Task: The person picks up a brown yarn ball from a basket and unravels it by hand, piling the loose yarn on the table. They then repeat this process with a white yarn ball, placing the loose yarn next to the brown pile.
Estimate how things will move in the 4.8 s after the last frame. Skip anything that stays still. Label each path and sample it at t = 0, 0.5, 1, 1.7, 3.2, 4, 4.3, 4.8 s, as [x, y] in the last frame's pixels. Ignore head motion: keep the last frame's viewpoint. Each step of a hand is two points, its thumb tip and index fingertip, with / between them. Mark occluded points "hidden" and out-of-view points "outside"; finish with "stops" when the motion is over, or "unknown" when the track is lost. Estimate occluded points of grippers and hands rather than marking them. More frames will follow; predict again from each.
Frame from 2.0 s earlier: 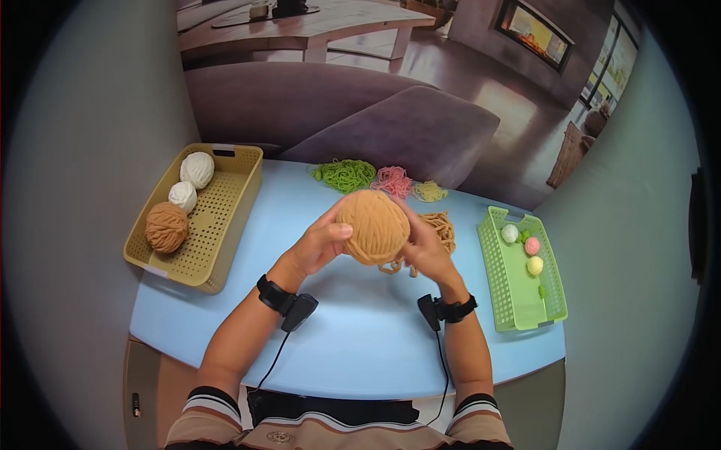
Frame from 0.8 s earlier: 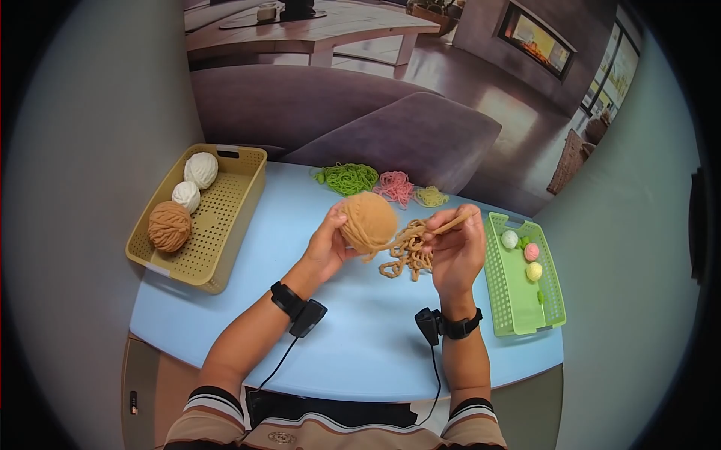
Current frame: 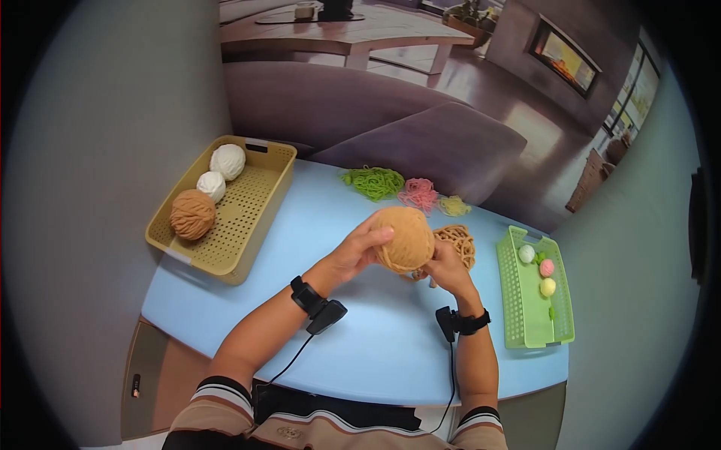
light brown yarn ball: [402, 238] [397, 249] [389, 228] [408, 246] [402, 250] [406, 240] [389, 213] [418, 255]
left hand: [392, 227]/[402, 214] [397, 242]/[399, 218] [373, 214]/[381, 206] [388, 227]/[404, 212] [383, 232]/[407, 214] [394, 230]/[398, 213] [372, 203]/[380, 189] [412, 262]/[416, 214]
right hand: [413, 255]/[408, 251] [473, 223]/[461, 221] [503, 224]/[491, 228] [418, 253]/[412, 231] [413, 260]/[402, 240] [511, 223]/[505, 214] [474, 235]/[475, 213] [445, 223]/[436, 226]

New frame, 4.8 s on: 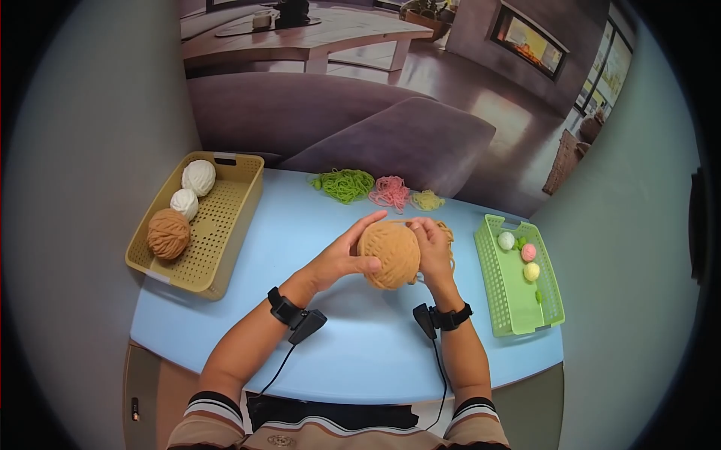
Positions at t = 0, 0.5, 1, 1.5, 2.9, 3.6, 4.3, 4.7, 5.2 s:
light brown yarn ball: [389, 254] [402, 280] [337, 209] [381, 258] [364, 250] [360, 232] [375, 246] [366, 233] [344, 219]
left hand: [382, 262]/[384, 213] [393, 258]/[406, 246] [319, 197]/[331, 189] [380, 255]/[384, 224] [338, 236]/[376, 222] [339, 214]/[360, 212] [377, 248]/[372, 219] [365, 231]/[361, 210] [339, 213]/[339, 199]
right hand: [416, 220]/[407, 223] [470, 220]/[460, 215] [455, 220]/[464, 201] [419, 221]/[409, 226] [419, 221]/[412, 222] [437, 227]/[436, 203] [401, 229]/[399, 226] [437, 215]/[431, 213] [485, 211]/[481, 202]

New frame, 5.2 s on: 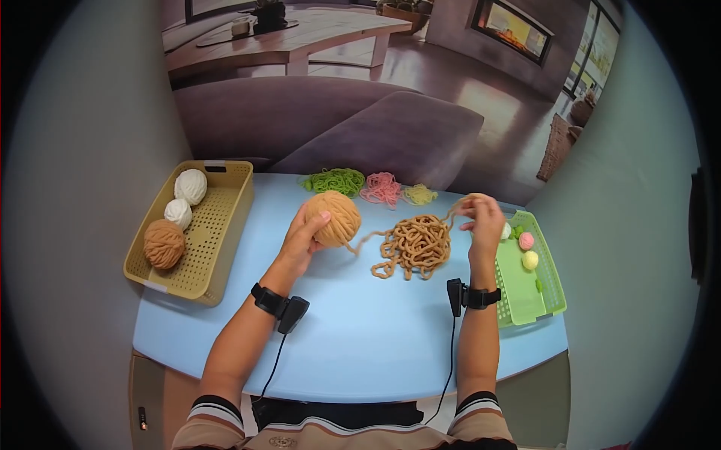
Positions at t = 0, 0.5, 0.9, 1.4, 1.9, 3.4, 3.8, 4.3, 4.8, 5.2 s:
light brown yarn ball: [332, 218] [341, 214] [333, 217] [342, 214] [351, 230] [352, 223] [341, 214] [364, 240] [345, 219] [339, 214]
left hand: [326, 213]/[327, 199] [335, 214]/[331, 186] [326, 212]/[328, 193] [333, 213]/[329, 190] [344, 227]/[345, 204] [343, 222]/[349, 199] [335, 212]/[333, 189] [361, 243]/[363, 216] [336, 218]/[343, 197] [333, 217]/[334, 193]
right hand: [476, 201]/[471, 193] [364, 259]/[355, 251] [494, 197]/[483, 200] [360, 249]/[358, 250] [488, 200]/[474, 207] [440, 218]/[447, 211] [348, 269]/[348, 265] [410, 219]/[400, 234] [431, 217]/[438, 202] [357, 258]/[352, 263]

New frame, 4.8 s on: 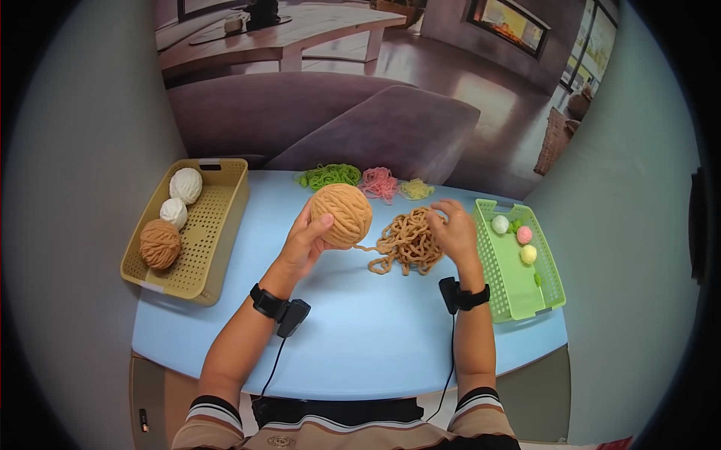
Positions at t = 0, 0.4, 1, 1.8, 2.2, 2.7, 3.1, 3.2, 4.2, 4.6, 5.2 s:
light brown yarn ball: [340, 215] [335, 210] [367, 241] [340, 213] [357, 230] [326, 205] [338, 209] [344, 213] [321, 202] [337, 207] [354, 227]
left hand: [331, 214]/[339, 193] [329, 213]/[329, 189] [367, 254]/[363, 211] [334, 215]/[330, 188] [343, 240]/[352, 201] [311, 205]/[323, 187] [331, 212]/[329, 188] [335, 213]/[333, 190] [302, 195]/[323, 192] [324, 205]/[330, 189] [335, 217]/[352, 201]
right hand: [428, 212]/[435, 196] [353, 254]/[348, 260] [439, 200]/[426, 206] [346, 257]/[339, 253] [381, 238]/[371, 253] [448, 202]/[455, 187] [354, 254]/[354, 234] [361, 253]/[357, 245] [456, 202]/[463, 189] [347, 255]/[346, 235] [460, 193]/[448, 194]

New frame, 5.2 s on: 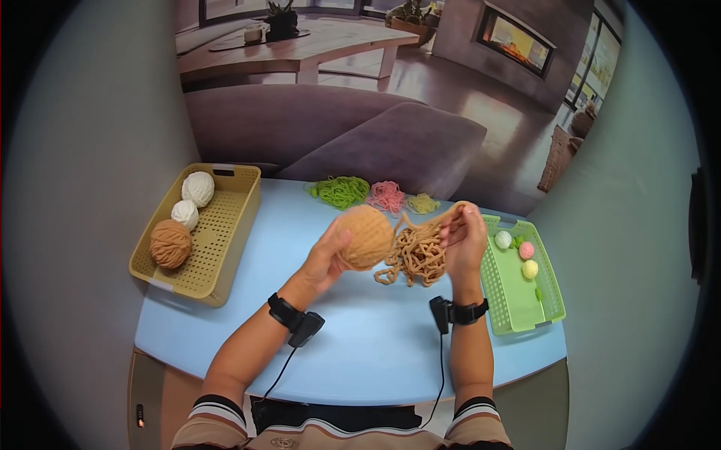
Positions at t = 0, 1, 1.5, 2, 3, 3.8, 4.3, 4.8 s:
light brown yarn ball: [364, 237] [356, 258] [325, 238] [324, 238] [328, 244] [335, 248] [342, 258] [327, 245]
left hand: [347, 227]/[363, 213] [349, 265]/[351, 233] [305, 233]/[327, 224] [307, 238]/[322, 222] [317, 242]/[328, 225] [323, 247]/[339, 232] [314, 247]/[346, 243] [308, 237]/[331, 229]
right hand: [465, 207]/[454, 209] [393, 234]/[382, 244] [442, 220]/[451, 208] [351, 267]/[345, 265] [348, 275]/[353, 273] [387, 247]/[392, 221] [361, 275]/[356, 259] [403, 270]/[403, 283]

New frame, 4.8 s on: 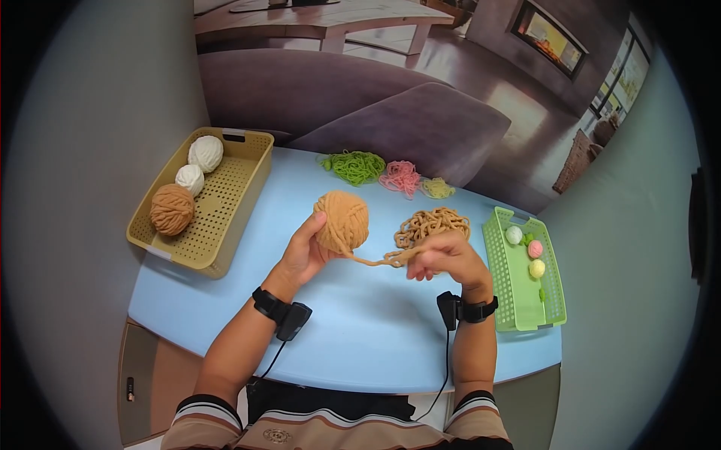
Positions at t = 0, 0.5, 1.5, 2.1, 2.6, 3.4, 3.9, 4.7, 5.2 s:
light brown yarn ball: [340, 220] [356, 234] [346, 227] [349, 232] [346, 227] [351, 231] [352, 229] [355, 233] [346, 222]
left hand: [321, 210]/[345, 204] [343, 225]/[359, 214] [331, 215]/[350, 212] [331, 217]/[355, 214] [329, 215]/[349, 213] [327, 219]/[354, 211] [333, 219]/[351, 207] [343, 228]/[351, 209] [328, 213]/[337, 201]
right hand: [421, 255]/[419, 269] [458, 212]/[475, 189] [478, 205]/[484, 191] [398, 258]/[393, 258] [479, 210]/[485, 193] [438, 217]/[429, 212] [465, 207]/[470, 194] [472, 196]/[460, 208] [381, 240]/[382, 220]

